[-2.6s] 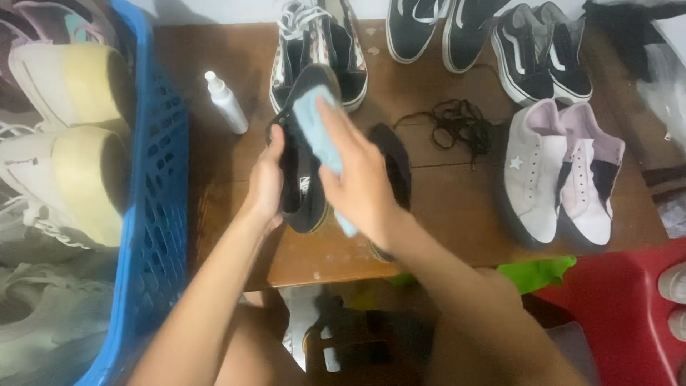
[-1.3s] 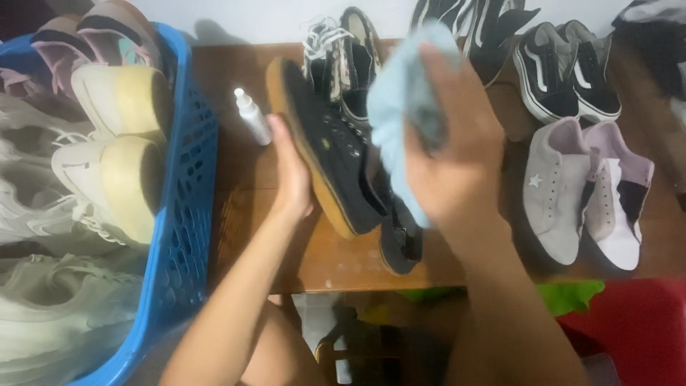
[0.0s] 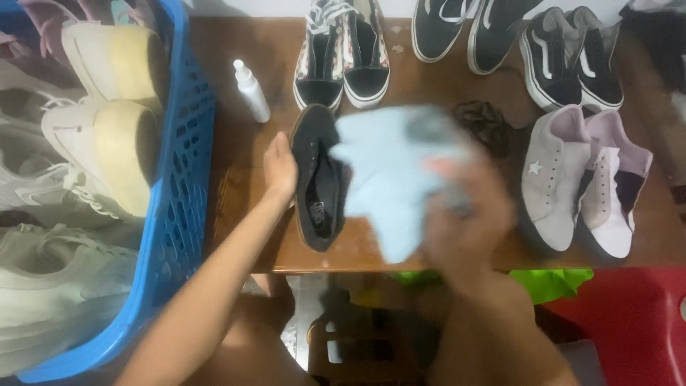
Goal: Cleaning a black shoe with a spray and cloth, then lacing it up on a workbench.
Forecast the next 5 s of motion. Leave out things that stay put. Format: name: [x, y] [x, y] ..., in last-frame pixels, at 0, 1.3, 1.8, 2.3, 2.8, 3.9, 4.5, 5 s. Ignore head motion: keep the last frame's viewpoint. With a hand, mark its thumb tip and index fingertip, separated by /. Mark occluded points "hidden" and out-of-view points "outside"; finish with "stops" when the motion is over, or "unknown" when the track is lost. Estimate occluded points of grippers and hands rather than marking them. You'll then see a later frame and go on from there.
black canvas shoe with gum sole: hidden [405, 202] [406, 191] [406, 189] [405, 189] [394, 197] [388, 184] [388, 184]
light blue cloth: [394, 172] [409, 135] [420, 153] [439, 159] [426, 240] [377, 165] [394, 130] [265, 159]
left hand: [277, 134]/[292, 136] [407, 188]/[392, 186] [396, 185]/[378, 151] [403, 161]/[404, 146] [395, 160]/[398, 154] [410, 256]/[410, 272] [407, 196]/[381, 200] [235, 155]/[209, 133]
right hand: [447, 194]/[439, 168] [375, 162]/[373, 120] [419, 172]/[422, 150] [422, 165]/[432, 133] [420, 253]/[422, 215] [364, 229]/[348, 218] [387, 124]/[381, 99] [279, 117]/[291, 144]

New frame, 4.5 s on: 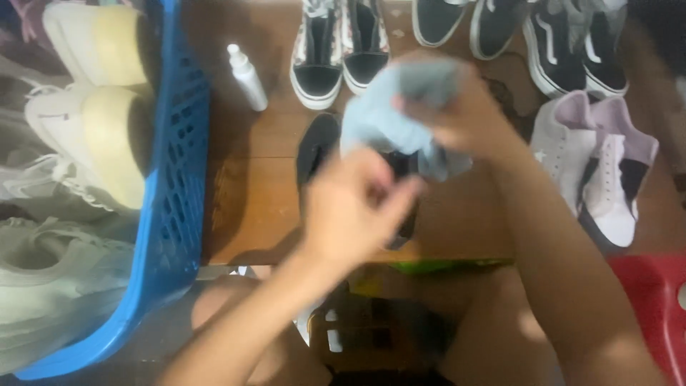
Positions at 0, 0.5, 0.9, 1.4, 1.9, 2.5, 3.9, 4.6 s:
light blue cloth: [399, 116] [262, 147] [238, 182] [247, 187] stops
white spray bottle: [248, 79] [248, 79] [248, 79] [283, 45] [470, 144] [452, 158] [440, 173] [430, 183]
left hand: [412, 184]/[385, 188] [233, 142]/[206, 119] [262, 168]/[259, 160] [338, 175]/[338, 151] [398, 184]/[404, 165] [395, 148]/[391, 146] [389, 165]/[397, 160] [385, 153]/[395, 149]
right hand: [392, 109]/[385, 82] [278, 103]/[290, 131] [262, 100]/[277, 109] [271, 32]/[278, 10] [458, 132]/[496, 82] [414, 178]/[460, 106] [433, 196]/[436, 138] [432, 204]/[424, 156]

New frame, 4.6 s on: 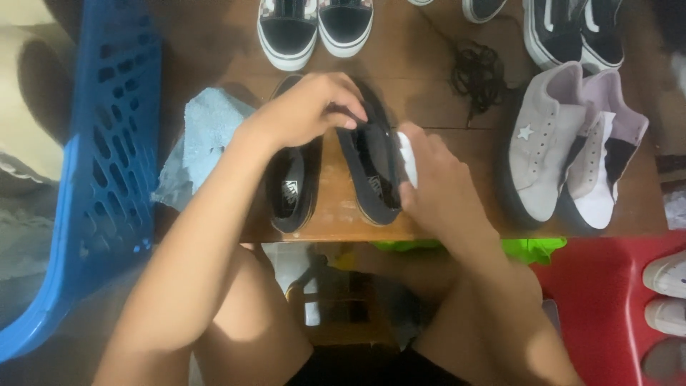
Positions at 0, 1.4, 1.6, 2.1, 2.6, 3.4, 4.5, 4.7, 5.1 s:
black canvas shoe with gum sole: [294, 166] [288, 170] [284, 168] [284, 163] [280, 169] [296, 154] [319, 139] stops
black canvas shoe with gum sole: [370, 155] [366, 140] [366, 140] [366, 140] [366, 140] [366, 140] [366, 140] [366, 140] [376, 153]
white spray bottle: [407, 159] [318, 164] [314, 159] [341, 122] [159, 33] [178, 53] stops
black shoelace: [477, 75] [477, 75] [477, 75] [477, 75] [477, 75] [477, 75] [634, 92] [583, 116] [454, 129]
left hand: [358, 123]/[370, 119] [304, 104]/[284, 116] [302, 103]/[287, 113] [298, 147]/[283, 138] [283, 171]/[273, 160] [280, 155]/[278, 102] [350, 151]/[359, 93] [394, 148]/[375, 95] [367, 166]/[380, 141]
right hand: [408, 182]/[401, 128] [327, 191]/[308, 129] [315, 182]/[306, 126] [347, 158]/[345, 79] [190, 42]/[153, 9] [368, 41]/[370, 3] outside outside [461, 77]/[463, 66]

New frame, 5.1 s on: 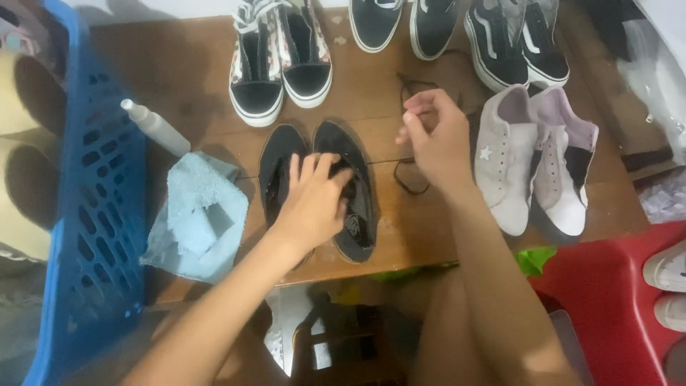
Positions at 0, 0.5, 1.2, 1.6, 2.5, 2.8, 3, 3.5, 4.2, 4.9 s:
black shoelace: [413, 161] [408, 148] [408, 121] [411, 128] [412, 121] [410, 126] [411, 127] [404, 128] stops
left hand: [339, 205]/[349, 180] [351, 188]/[342, 174] [362, 240]/[347, 188] [316, 181]/[317, 173] [339, 196]/[329, 184] [340, 198]/[324, 185] [339, 196]/[324, 185] [349, 200]/[327, 185] [326, 189]/[325, 176] [324, 186]/[325, 168]
right hand: [409, 115]/[409, 106] [411, 145]/[405, 112] [341, 146]/[341, 132] [340, 150]/[340, 128] [348, 151]/[347, 128] [335, 164]/[325, 144] [334, 162]/[327, 153] [330, 166]/[324, 158] [346, 174]/[339, 174] [337, 186]/[337, 183]

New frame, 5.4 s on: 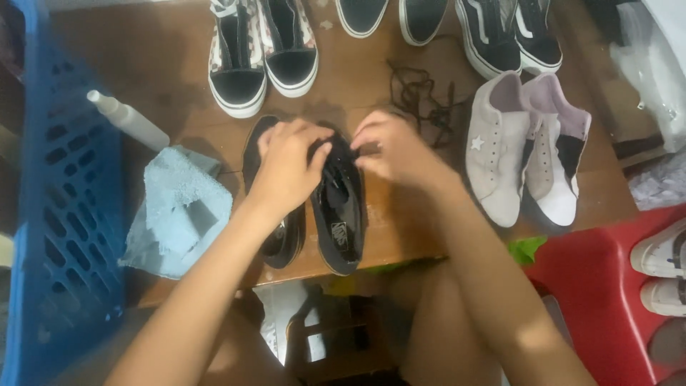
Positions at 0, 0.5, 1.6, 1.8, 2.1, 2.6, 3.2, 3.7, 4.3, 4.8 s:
black shoelace: [381, 134] [352, 117] [351, 127] [345, 128] [347, 123] [348, 125] [335, 96] [332, 98] [318, 101] [343, 117]
left hand: [327, 147]/[331, 137] [334, 126]/[339, 122] [316, 103]/[316, 97] [322, 118]/[316, 68] [349, 131]/[341, 135] [322, 115]/[311, 43] [221, 88]/[235, 54] [219, 62]/[214, 71] [282, 128]/[257, 53] [330, 169]/[330, 165]
right hand: [360, 165]/[354, 152] [367, 113]/[367, 129] [363, 124]/[363, 138] [355, 128]/[358, 144] [353, 127]/[362, 149] [361, 128]/[362, 144] [378, 113]/[377, 128] [396, 126]/[402, 135] [416, 88]/[409, 89] [337, 140]/[341, 132]

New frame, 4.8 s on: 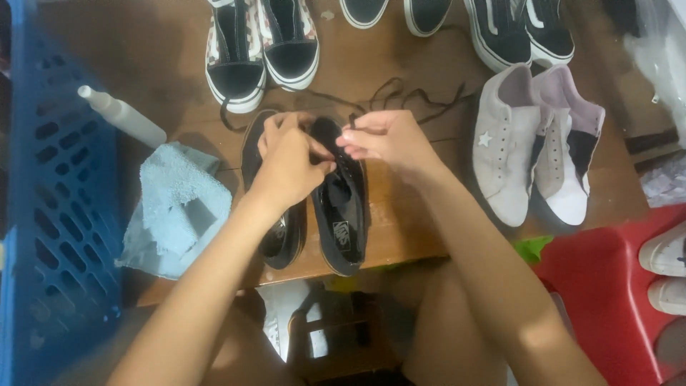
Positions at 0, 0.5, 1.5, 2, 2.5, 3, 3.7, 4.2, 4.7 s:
black canvas shoe with gum sole: [341, 196] [339, 198] [337, 199] [367, 171] [403, 190] [386, 155] [368, 158] stops
black shoelace: [345, 113] [341, 106] [324, 107] [324, 107] [324, 107] [368, 243] [347, 236] [338, 241] [336, 241]
left hand: [331, 167]/[331, 162] [331, 166]/[331, 162] [316, 138]/[322, 124] [309, 150]/[367, 113] [362, 156]/[351, 156] [403, 271]/[388, 294] [347, 218]/[338, 215] [331, 198]/[323, 182] [325, 201]/[325, 184]
right hand: [339, 137]/[343, 128] [344, 143]/[353, 124] [342, 204]/[342, 157] [405, 142]/[380, 149] [405, 152]/[384, 171] [365, 132]/[363, 151] [350, 141]/[342, 156] [386, 135]/[384, 131] [377, 145]/[376, 143]

